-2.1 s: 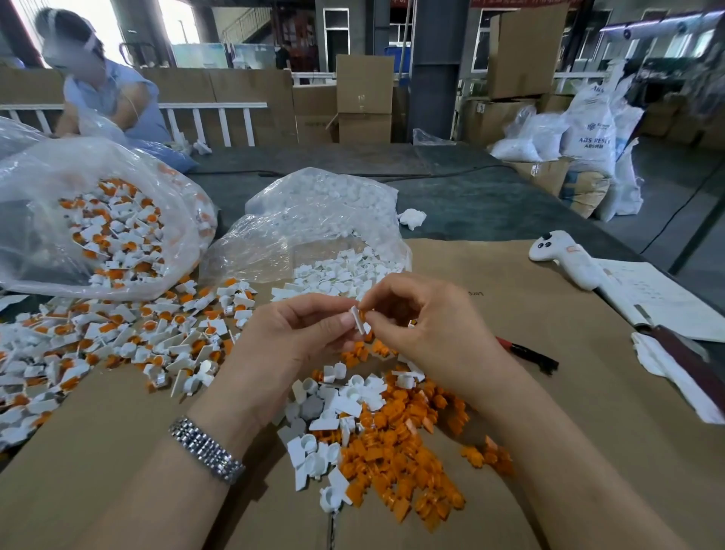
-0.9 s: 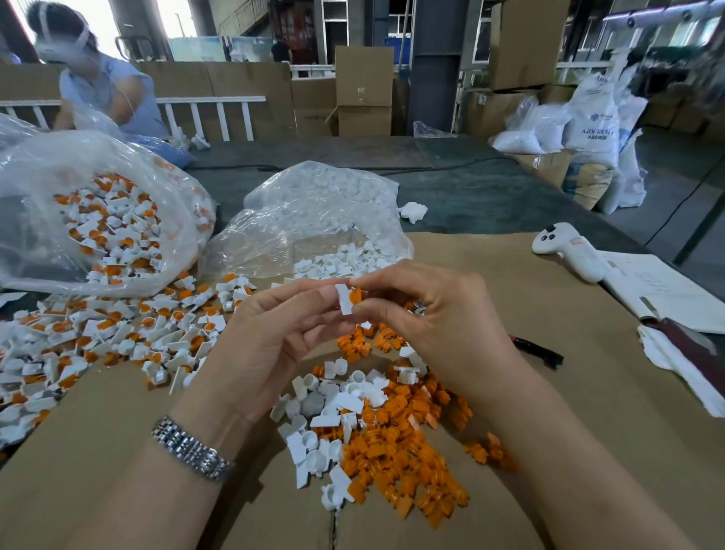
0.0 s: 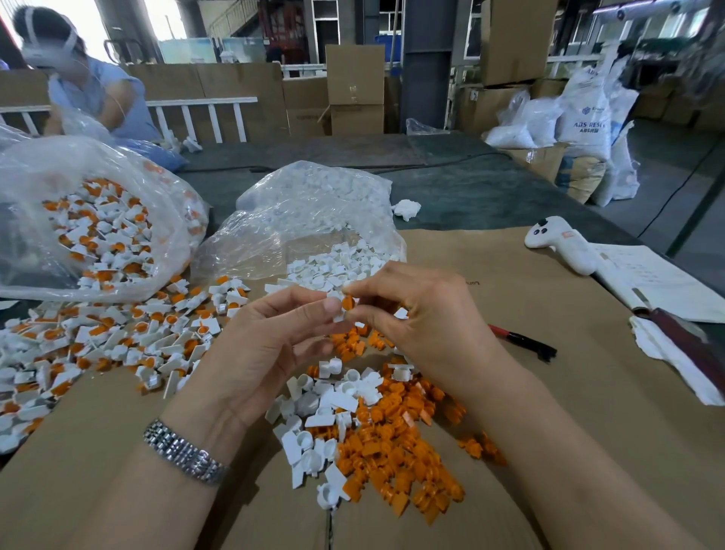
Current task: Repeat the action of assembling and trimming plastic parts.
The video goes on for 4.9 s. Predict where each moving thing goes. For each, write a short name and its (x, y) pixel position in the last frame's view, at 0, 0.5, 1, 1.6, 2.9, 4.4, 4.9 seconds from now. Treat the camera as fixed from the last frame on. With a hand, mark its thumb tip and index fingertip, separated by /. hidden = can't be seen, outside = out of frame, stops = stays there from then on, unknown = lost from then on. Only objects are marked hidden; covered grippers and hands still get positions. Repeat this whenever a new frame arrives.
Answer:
red-handled cutting pliers: (503, 333) (503, 333) (450, 332) (413, 300) (406, 284) (510, 341) (510, 341)
white plastic clip: (338, 301) (333, 305) (328, 307) (313, 290) (273, 289) hidden hidden
orange plastic insert: (348, 303) (343, 308) (335, 303) (319, 283) (277, 287) hidden hidden
left hand: (339, 308)/(335, 302) (338, 316)/(337, 307) (329, 306)/(328, 296) (315, 287)/(312, 282) (265, 282)/(270, 289) (333, 316)/(333, 308) (334, 319)/(337, 307)
right hand: (352, 308)/(346, 285) (348, 312)/(341, 288) (430, 330)/(464, 328) (394, 312)/(400, 328) (378, 281)/(410, 311) (372, 329)/(372, 324) (370, 302)/(374, 306)

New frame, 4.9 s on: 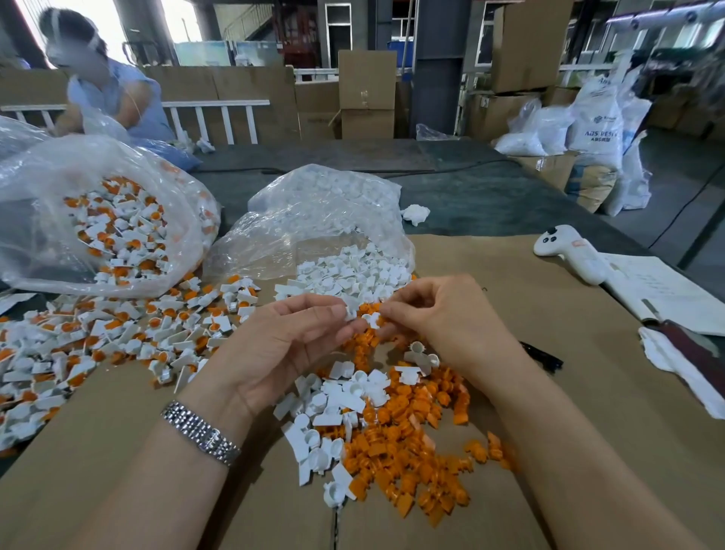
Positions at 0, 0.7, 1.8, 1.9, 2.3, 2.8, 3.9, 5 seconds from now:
red-handled cutting pliers: (532, 353) (532, 353) (532, 353) (532, 353) (532, 353) (453, 300) (372, 326) (439, 317)
white plastic clip: (350, 313) (347, 313) (343, 302) (343, 301) (342, 304) (331, 300) (328, 296) hidden
orange plastic insert: (382, 308) (359, 308) (355, 299) (356, 299) (353, 304) (338, 296) (337, 292) hidden
left hand: (344, 320)/(348, 309) (357, 321)/(358, 297) (344, 308)/(345, 301) (345, 310)/(346, 303) (349, 311)/(341, 302) (335, 300)/(330, 290) (334, 299)/(330, 300) (307, 329)/(308, 318)
right hand: (380, 305)/(384, 310) (366, 302)/(366, 305) (361, 307)/(353, 286) (363, 307)/(352, 286) (383, 296)/(384, 268) (442, 312)/(462, 326) (349, 323)/(386, 356) (411, 321)/(456, 319)

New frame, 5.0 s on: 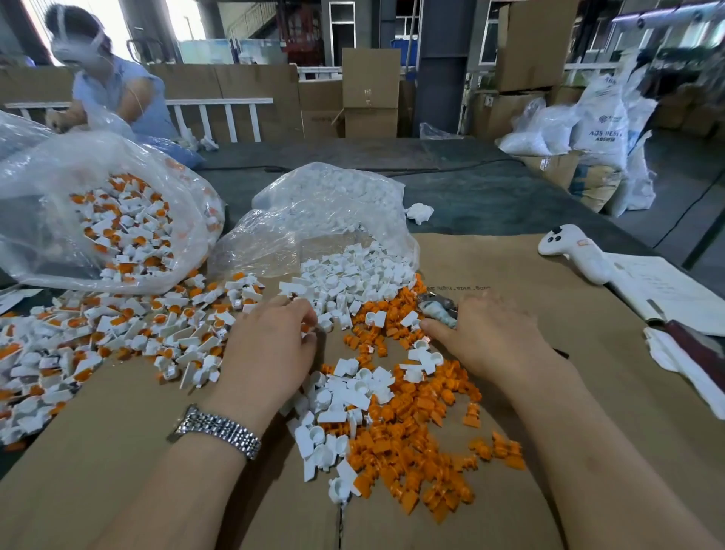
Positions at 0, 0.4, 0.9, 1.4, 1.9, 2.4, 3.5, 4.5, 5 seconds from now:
red-handled cutting pliers: (444, 315) (509, 341) (509, 341) (509, 341) (509, 341) (509, 341) (452, 326) (403, 319) (378, 314)
white plastic clip: hidden (322, 321) (328, 330) (348, 312) (352, 304) (356, 306) (346, 305) (335, 286) (332, 289)
orange plastic insert: hidden hidden hidden (392, 302) (369, 293) (365, 298) (353, 298) (343, 284) (338, 284)
left hand: (311, 326)/(313, 316) (316, 318)/(320, 307) (336, 323)/(332, 318) (342, 310)/(344, 303) (347, 314)/(358, 295) (355, 307)/(360, 287) (350, 305)/(344, 295) (341, 285)/(339, 283) (334, 291)/(337, 290)
right hand: (416, 320)/(460, 317) (377, 326)/(389, 321) (392, 317)/(380, 310) (393, 299)/(393, 294) (378, 291)/(376, 288) (368, 299)/(366, 293) (423, 318)/(455, 311) (368, 322)/(397, 351) (349, 314)/(382, 348)

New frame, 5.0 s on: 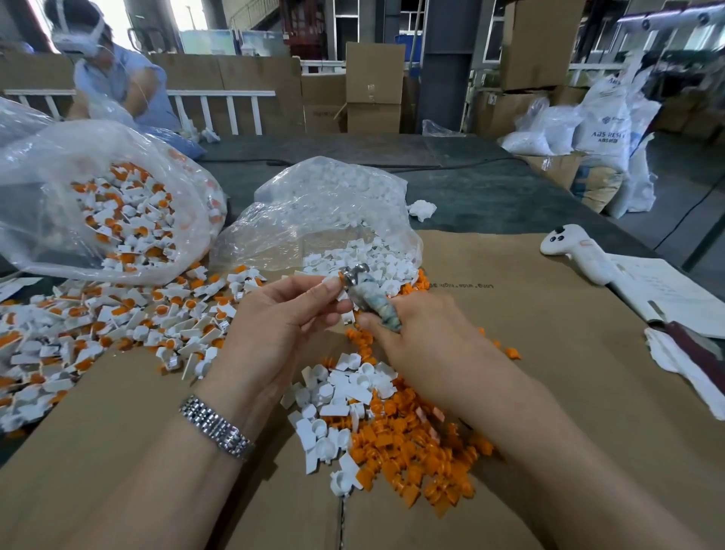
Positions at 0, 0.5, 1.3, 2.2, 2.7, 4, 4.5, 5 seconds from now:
red-handled cutting pliers: (383, 308) (440, 304) (499, 325) (499, 325) (499, 325) (499, 325) (466, 321) (452, 274)
white plastic clip: hidden hidden hidden (350, 304) (361, 307) (350, 295) (348, 300) (339, 288)
orange plastic insert: hidden hidden hidden (374, 300) (367, 302) (361, 299) (353, 292) (345, 280)
left hand: (339, 285)/(342, 284) (333, 277)/(335, 285) (319, 313)/(332, 300) (348, 304)/(346, 292) (371, 309)/(366, 295) (355, 307)/(350, 300) (346, 300)/(343, 295) (341, 283)/(343, 285)
right hand: (353, 309)/(385, 343) (415, 274)/(417, 312) (411, 307)/(418, 289) (380, 293)/(369, 291) (367, 298)/(364, 290) (363, 307)/(358, 288) (438, 330)/(473, 332) (420, 292)/(436, 313)

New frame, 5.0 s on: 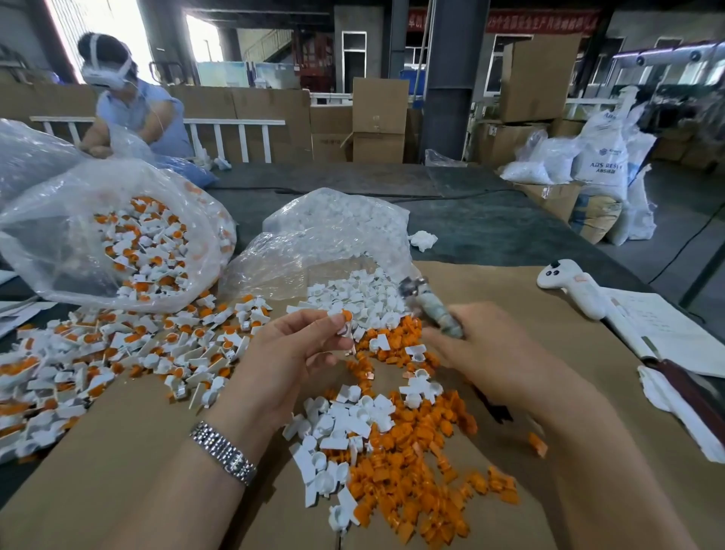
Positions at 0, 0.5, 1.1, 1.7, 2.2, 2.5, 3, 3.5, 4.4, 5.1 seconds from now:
red-handled cutting pliers: (444, 320) (388, 332) (367, 333) (447, 302) (442, 337) (513, 367) stops
white plastic clip: hidden hidden hidden hidden hidden (345, 359) (337, 344) (350, 345) (343, 331) (350, 331)
orange plastic insert: hidden hidden hidden hidden hidden hidden hidden (389, 340) (353, 324) (359, 322)
left hand: (343, 319)/(345, 320) (344, 311)/(344, 310) (338, 322)/(339, 322) (296, 309)/(301, 305) (340, 345)/(361, 315) (356, 357)/(357, 350) (341, 340)/(349, 331) (344, 347)/(358, 336) (338, 336)/(349, 316) (345, 330)/(350, 316)
right hand: (418, 329)/(433, 349) (368, 345)/(383, 368) (341, 333)/(378, 361) (420, 300)/(440, 308) (422, 340)/(457, 334) (399, 339)/(402, 341) (392, 372)/(391, 358) (391, 331)/(386, 333) (355, 334)/(348, 321) (358, 320)/(363, 325)

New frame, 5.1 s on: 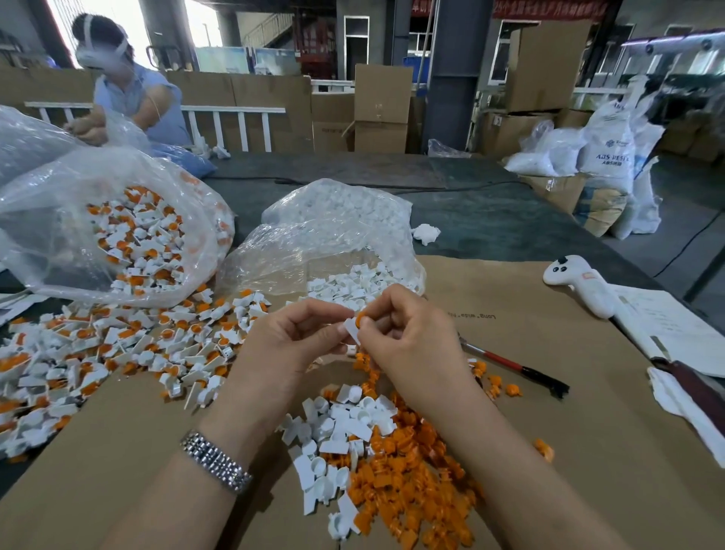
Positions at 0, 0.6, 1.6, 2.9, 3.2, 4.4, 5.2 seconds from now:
red-handled cutting pliers: (485, 354) (485, 354) (485, 354) (485, 354) (485, 354) (457, 322) (378, 342)
white plastic clip: (351, 330) (338, 325) (349, 326) (345, 329) (347, 328) (336, 328) (331, 311)
orange plastic insert: (361, 321) (344, 326) hidden (357, 327) (358, 331) (341, 321) (339, 307)
left hand: (346, 330)/(351, 314) (335, 334)/(352, 315) (342, 335)/(354, 316) (342, 336)/(349, 319) (353, 338)/(350, 329) (338, 325)/(335, 318) (334, 312)/(330, 307)
right hand: (360, 319)/(365, 324) (353, 330)/(346, 318) (377, 306)/(375, 296) (359, 335)/(355, 315) (358, 336)/(352, 318) (446, 335)/(459, 346) (347, 342)/(377, 379)

